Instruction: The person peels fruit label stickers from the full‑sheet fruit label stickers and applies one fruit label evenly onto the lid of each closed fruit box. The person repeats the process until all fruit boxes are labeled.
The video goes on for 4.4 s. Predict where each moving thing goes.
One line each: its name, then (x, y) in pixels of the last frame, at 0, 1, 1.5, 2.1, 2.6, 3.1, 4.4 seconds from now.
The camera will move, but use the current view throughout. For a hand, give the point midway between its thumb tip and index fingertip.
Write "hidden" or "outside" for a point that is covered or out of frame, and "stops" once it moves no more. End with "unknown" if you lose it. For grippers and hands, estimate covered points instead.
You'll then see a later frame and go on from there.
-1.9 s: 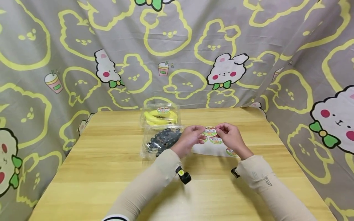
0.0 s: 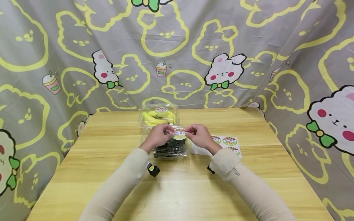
round fruit label sticker: (179, 134) (170, 136) (168, 136) stops
left hand: (174, 134) (166, 137) (164, 136) stops
right hand: (185, 134) (175, 136) (172, 137) (171, 137) stops

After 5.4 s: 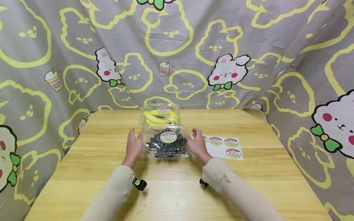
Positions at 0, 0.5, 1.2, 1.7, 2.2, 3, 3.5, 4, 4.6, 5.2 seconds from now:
round fruit label sticker: (168, 137) (168, 137) (168, 137) (168, 137) (169, 136) (173, 135) (179, 131) (188, 125) (200, 118) (209, 114)
clear box of dark grapes: (166, 143) (166, 143) (166, 143) (166, 143) (167, 143) (169, 141) (175, 137) (184, 132) (197, 126) (205, 122)
left hand: (136, 131) (138, 139) (140, 139) (140, 139) (140, 139) (143, 138) (149, 135) (157, 130) unknown
right hand: (190, 131) (191, 138) (188, 141) (188, 141) (189, 140) (195, 137) (202, 132) (211, 126) (222, 120) (230, 116)

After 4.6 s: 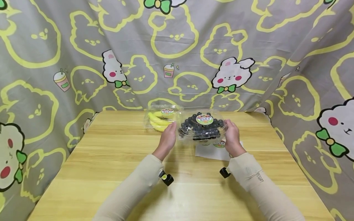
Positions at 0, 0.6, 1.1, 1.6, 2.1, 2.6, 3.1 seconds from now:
round fruit label sticker: (204, 120) (213, 116) (216, 114) (217, 113) (214, 114) stops
clear box of dark grapes: (201, 128) (209, 124) (212, 122) stops
right hand: (226, 122) (234, 119) (237, 118) (237, 116) (235, 116) (232, 119) (232, 119)

